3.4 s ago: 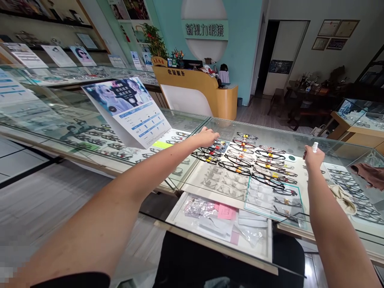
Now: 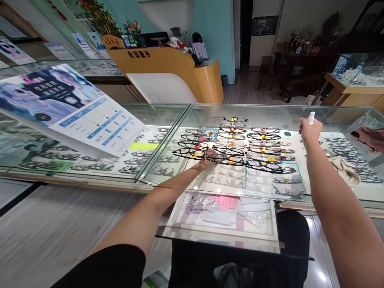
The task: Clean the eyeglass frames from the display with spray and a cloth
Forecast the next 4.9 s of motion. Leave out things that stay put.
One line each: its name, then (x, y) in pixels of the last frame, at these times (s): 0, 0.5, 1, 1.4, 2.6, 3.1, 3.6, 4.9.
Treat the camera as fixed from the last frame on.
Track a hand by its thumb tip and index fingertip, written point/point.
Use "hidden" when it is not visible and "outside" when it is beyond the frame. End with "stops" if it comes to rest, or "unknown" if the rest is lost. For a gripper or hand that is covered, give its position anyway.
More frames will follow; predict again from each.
thin dark eyeglass frames: hidden (227, 178) (232, 206) (238, 224) (204, 121) (206, 120) (207, 120) (204, 119)
right hand: (300, 120)/(302, 122) (299, 120)/(302, 122) (299, 120)/(301, 122) (299, 120)/(301, 122) (298, 118)/(300, 123) (297, 118)/(299, 122) (297, 119)/(299, 123) (307, 113)/(308, 121)

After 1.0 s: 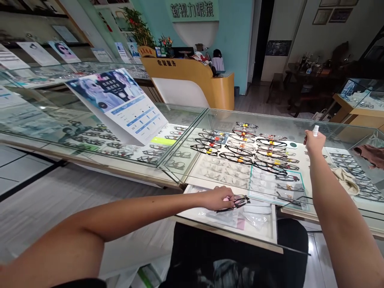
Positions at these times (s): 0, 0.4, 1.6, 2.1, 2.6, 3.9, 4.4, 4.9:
thin dark eyeglass frames: (236, 203) (242, 216) (218, 124) stops
left hand: (234, 206)/(229, 206) (237, 220)/(233, 219) (217, 130)/(214, 128) (216, 128)/(214, 129) (219, 126)/(216, 129) (250, 138)/(248, 142) (252, 142)/(250, 145) (252, 143)/(249, 146)
right hand: (305, 132)/(306, 134) (305, 132)/(306, 134) (304, 130)/(305, 135) (302, 131)/(305, 135) (303, 132)/(304, 135) (312, 127)/(313, 134) (310, 128)/(312, 134) (311, 128)/(316, 133)

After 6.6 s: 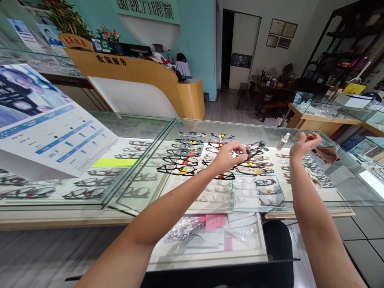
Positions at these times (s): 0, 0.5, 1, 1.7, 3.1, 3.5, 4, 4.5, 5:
black round eyeglass frames: (253, 152) (233, 135) (244, 133) (244, 132) (239, 134) (238, 135) stops
left hand: (247, 156)/(243, 157) (232, 135)/(227, 137) (230, 134)/(225, 137) (220, 142)/(215, 147) (228, 135)/(220, 139) (230, 134)/(223, 138) (228, 122)/(218, 139) (223, 119)/(215, 140) (227, 140)/(215, 138)
right hand: (304, 132)/(310, 134) (229, 136)/(236, 146) (243, 133)/(247, 143) (243, 133)/(246, 142) (238, 136)/(243, 144) (237, 137)/(242, 145) stops

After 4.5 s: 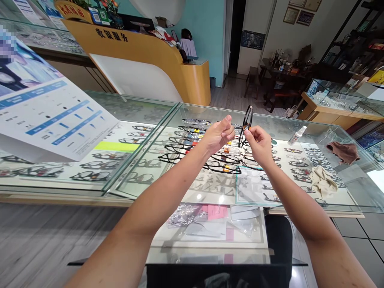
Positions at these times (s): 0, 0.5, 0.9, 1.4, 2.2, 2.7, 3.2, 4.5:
left hand: (233, 105)/(222, 130) (236, 131)/(222, 128) (239, 133)/(225, 125) (241, 135)/(227, 126) (237, 139)/(228, 127) (237, 139)/(228, 126) (234, 139)/(228, 127) (241, 136)/(228, 125)

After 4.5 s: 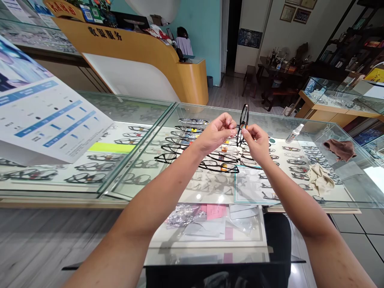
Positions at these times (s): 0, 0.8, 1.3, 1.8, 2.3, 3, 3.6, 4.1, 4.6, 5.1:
left hand: (238, 135)/(225, 124) (237, 130)/(227, 125) (233, 134)/(224, 123) (232, 136)/(222, 124) (230, 137)/(222, 124) (232, 136)/(222, 124) (230, 135)/(222, 124) (226, 136)/(222, 124) (228, 135)/(222, 124) (239, 129)/(235, 127)

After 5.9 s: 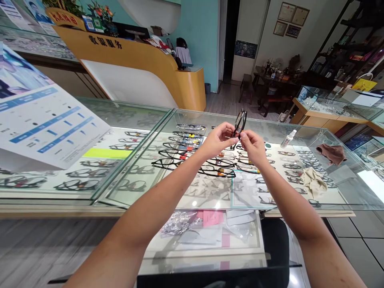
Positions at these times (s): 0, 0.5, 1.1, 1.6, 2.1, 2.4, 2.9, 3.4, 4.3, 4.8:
small white spray bottle: (288, 139) (288, 139) (288, 139) (288, 139) (288, 139) (288, 139) (288, 139) (284, 138) (221, 117) (222, 126)
black round eyeglass frames: (238, 130) (238, 128) (240, 129) (232, 126) (236, 129) (240, 131) (338, 113) (346, 121) (289, 118) (259, 123)
left hand: (242, 141)/(235, 134) (238, 138)/(233, 131) (241, 142)/(238, 137) (238, 133)/(232, 129) (242, 140)/(233, 129) (242, 144)/(232, 131) (264, 139)/(259, 143) (288, 142)/(286, 132) (226, 111)/(224, 115) (208, 95)/(223, 129)
right hand: (242, 132)/(238, 139) (251, 124)/(248, 131) (245, 129)/(260, 122) (252, 137)/(253, 122) (236, 134)/(233, 132) (236, 134)/(231, 135) (329, 116)/(321, 110) (336, 123)/(324, 118) (283, 118)/(277, 114) (258, 127)/(250, 129)

